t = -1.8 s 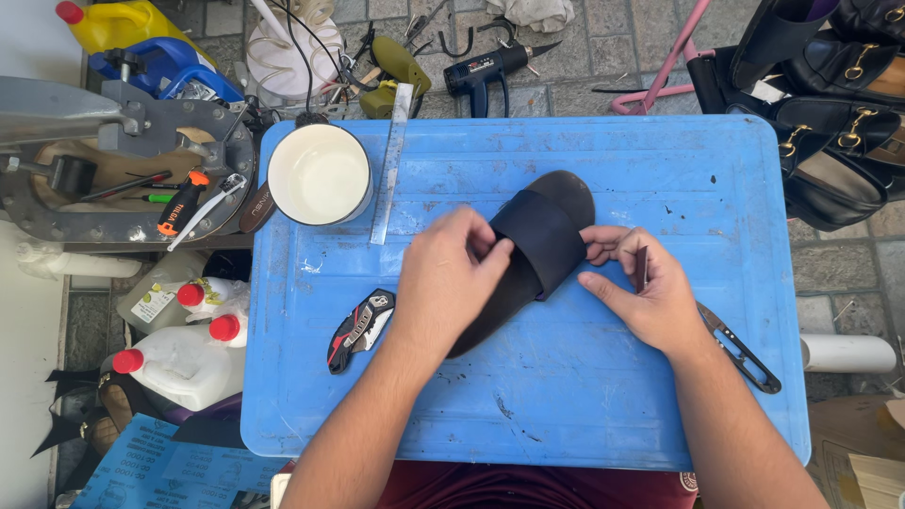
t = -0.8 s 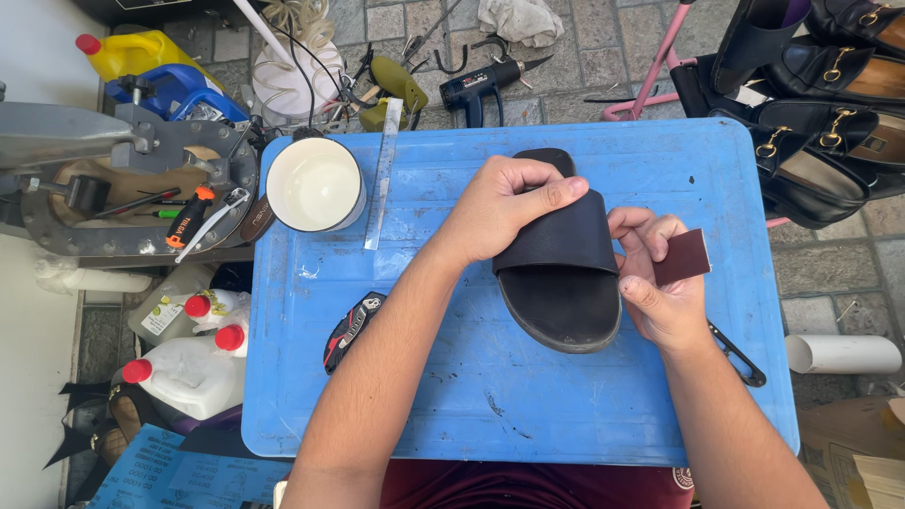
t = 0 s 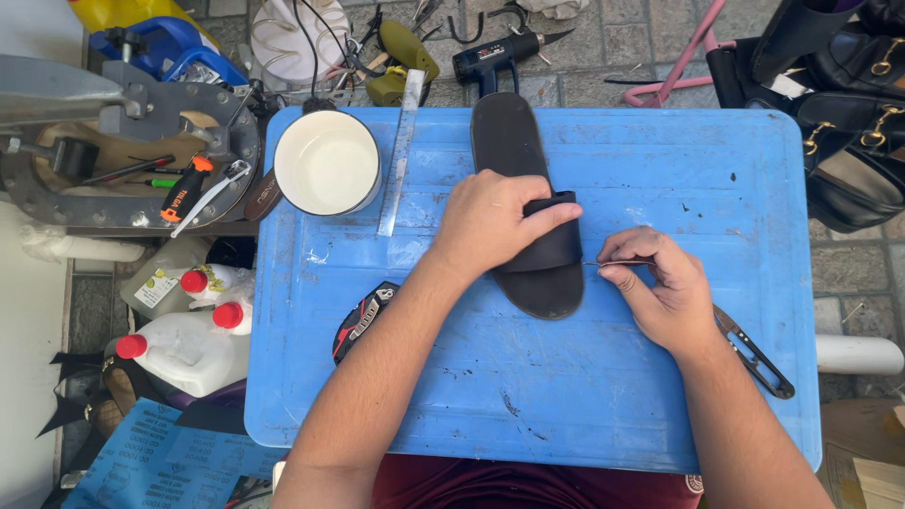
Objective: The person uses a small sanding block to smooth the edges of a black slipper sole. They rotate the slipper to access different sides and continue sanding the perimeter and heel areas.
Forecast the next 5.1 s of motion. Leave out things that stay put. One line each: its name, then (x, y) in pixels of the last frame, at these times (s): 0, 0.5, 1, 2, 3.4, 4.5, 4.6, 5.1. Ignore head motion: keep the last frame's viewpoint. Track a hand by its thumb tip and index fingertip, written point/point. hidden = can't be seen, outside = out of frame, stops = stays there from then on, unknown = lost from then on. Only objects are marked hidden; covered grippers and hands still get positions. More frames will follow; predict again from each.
black slide slipper: (525, 208) (542, 220) (539, 222) (534, 221) (532, 223) (557, 173) (560, 160) (569, 154)
small reddish-brown sandpaper piece: (626, 262) (652, 235) (643, 202) (624, 191) (633, 243) (606, 230) (603, 233) (607, 224)
left hand: (578, 212)/(542, 215) (610, 218)/(588, 196) (606, 214)/(598, 171) (605, 211)/(591, 184) (643, 167)/(595, 142) (621, 268)/(574, 143) (595, 259)/(582, 135) (554, 271)/(588, 162)
right hand: (604, 272)/(622, 260) (649, 228)/(677, 208) (641, 197)/(657, 177) (626, 207)/(629, 195) (631, 246)/(620, 241) (606, 240)/(612, 234) (598, 241)/(602, 234) (602, 227)/(608, 215)

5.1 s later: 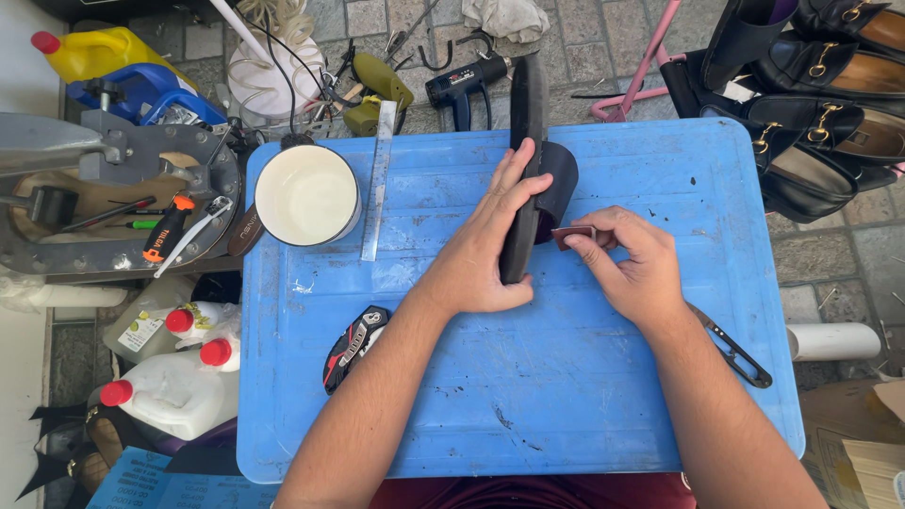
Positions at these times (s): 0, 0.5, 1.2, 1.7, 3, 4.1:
small reddish-brown sandpaper piece: (574, 235) (558, 248) (559, 245) (558, 246) (558, 231) (551, 236)
left hand: (528, 284)/(549, 179) (520, 280)/(543, 183) (514, 279)/(538, 184) (509, 276)/(532, 180) stops
right hand: (570, 238)/(574, 226) (546, 250)/(554, 242) (548, 246)/(555, 244) (545, 247)/(552, 241) (552, 229)/(562, 232) (543, 236)/(553, 239)

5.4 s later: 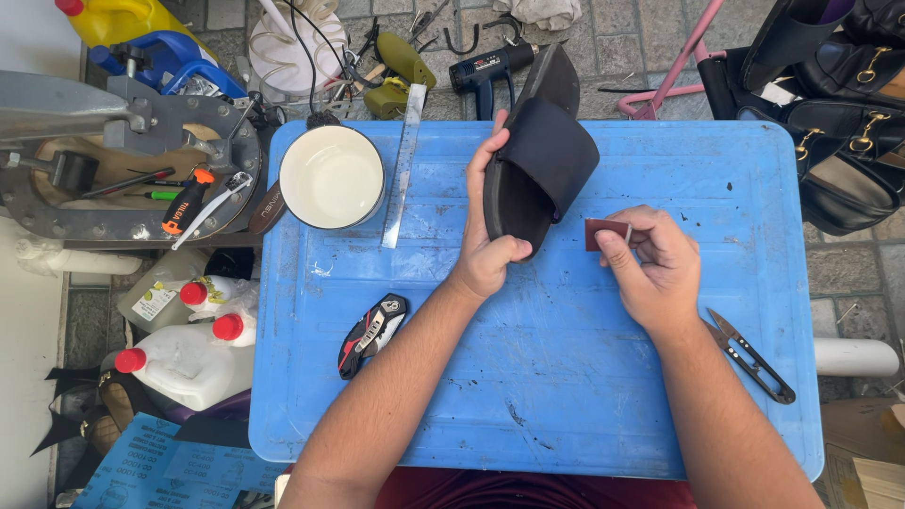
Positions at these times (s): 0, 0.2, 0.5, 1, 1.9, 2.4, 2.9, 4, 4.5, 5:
black slide slipper: (537, 153) (552, 153) (572, 158) (583, 161) stops
small reddish-brown sandpaper piece: (607, 235) (598, 237) (603, 225) (604, 231) (607, 226) (605, 232) (599, 238) (601, 231) (596, 241) (591, 247)
left hand: (526, 253)/(503, 132) (544, 258)/(529, 151) (558, 264)/(562, 167) (556, 269)/(583, 177) (556, 271)/(584, 183) (553, 272)/(584, 184) (552, 273)/(585, 186) (549, 270)/(576, 180) stops
right hand: (604, 236)/(610, 228) (592, 239)/(599, 234) (599, 226)/(610, 224) (594, 234)/(611, 233) (600, 228)/(623, 233) (595, 234)/(617, 240) (591, 239)/(611, 247) (594, 234)/(611, 241) (590, 245)/(605, 249) (585, 250)/(600, 252)

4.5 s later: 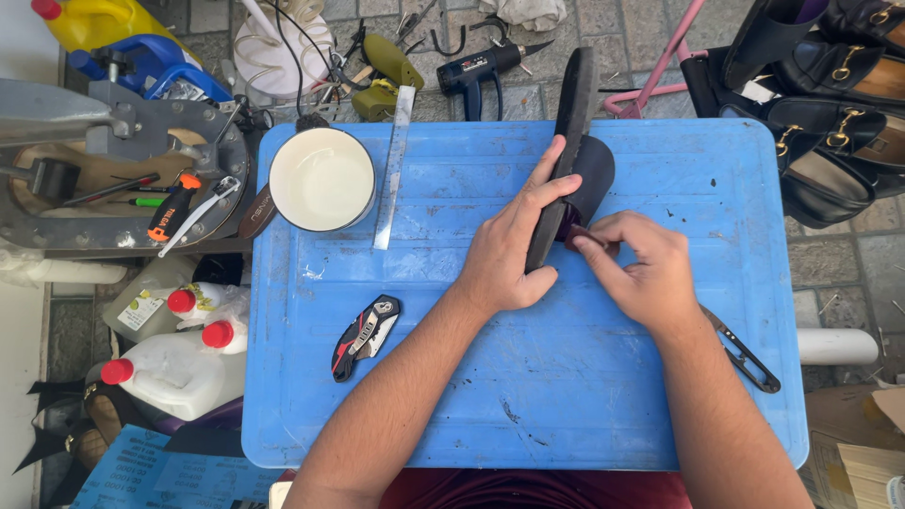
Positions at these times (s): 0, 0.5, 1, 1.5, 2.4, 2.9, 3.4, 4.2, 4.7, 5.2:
black slide slipper: (571, 161) (572, 161) (560, 156) (543, 158) (579, 158) (581, 157) (579, 158) (580, 159) (574, 158) (553, 153)
small reddish-brown sandpaper piece: (587, 238) (583, 244) (595, 245) (633, 213) (604, 221) (600, 224) (591, 231) (591, 230) (584, 232) (583, 224)
left hand: (544, 267)/(571, 179) (542, 267)/(570, 176) (534, 255)/(546, 167) (523, 253)/(520, 153) (551, 263)/(581, 175) (551, 261)/(581, 175) (550, 261)/(582, 175) (549, 263)/(579, 174) (543, 261)/(566, 169) (527, 249)/(531, 159)
right hand: (581, 242)/(596, 246) (577, 246)/(591, 249) (597, 249)/(604, 249) (662, 222)/(656, 208) (597, 221)/(607, 218) (593, 226)/(605, 231) (585, 237)/(602, 242) (585, 238)/(598, 241) (578, 239)/(593, 240) (575, 226)/(595, 230)

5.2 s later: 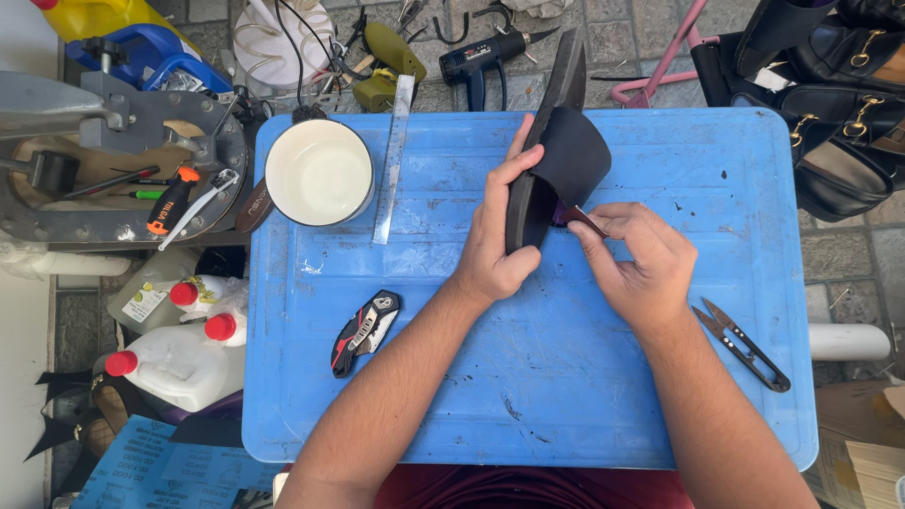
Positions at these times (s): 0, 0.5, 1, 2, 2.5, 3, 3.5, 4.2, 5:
black slide slipper: (554, 147) (550, 146) (552, 147) (560, 182) (569, 179) stops
small reddish-brown sandpaper piece: (585, 221) (583, 217) (585, 224) (626, 225) (620, 246) (603, 242) (588, 239) (598, 241) (576, 237)
left hand: (528, 246)/(532, 154) (527, 248)/(526, 150) (524, 247)/(524, 146) (531, 254)/(510, 212) (529, 214)/(506, 208) (623, 191)/(606, 179) stops
right hand: (577, 222)/(597, 227) (573, 220)/(599, 226) (573, 225)/(591, 224) (616, 235)/(618, 223) (613, 253)/(625, 243) (597, 246)/(609, 238) (590, 246)/(599, 236) (596, 243)/(606, 235) (581, 244)/(590, 236)

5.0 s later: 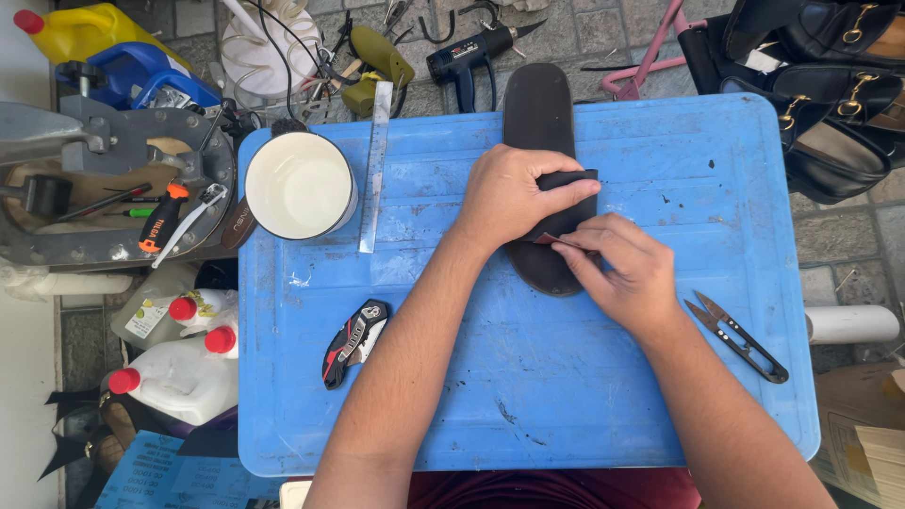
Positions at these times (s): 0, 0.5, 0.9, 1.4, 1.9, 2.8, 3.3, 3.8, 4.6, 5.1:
black slide slipper: (544, 180) (543, 180) (544, 182) (547, 184) (546, 182) (560, 179) (560, 185) (551, 199) stops
small reddish-brown sandpaper piece: (554, 240) (564, 242) (553, 244) (564, 245) (577, 243) (672, 222) (662, 226) (637, 215) (594, 266) (602, 266)
left hand: (595, 189)/(582, 174) (594, 191)/(578, 175) (598, 189)/(581, 174) (597, 191)/(580, 175) (596, 189)/(582, 179) (558, 147)/(561, 149) (556, 145)/(561, 148) (601, 213)/(581, 206) (613, 207)/(594, 200) (625, 214)/(596, 205)
right hand: (560, 247)/(569, 239) (566, 247)/(574, 239) (557, 249)/(565, 241) (571, 248)/(581, 239) (576, 246)/(586, 237) (686, 227)/(658, 239) (660, 222)/(662, 232) (630, 226)/(650, 204) (593, 275)/(601, 264) (596, 272)/(606, 266)

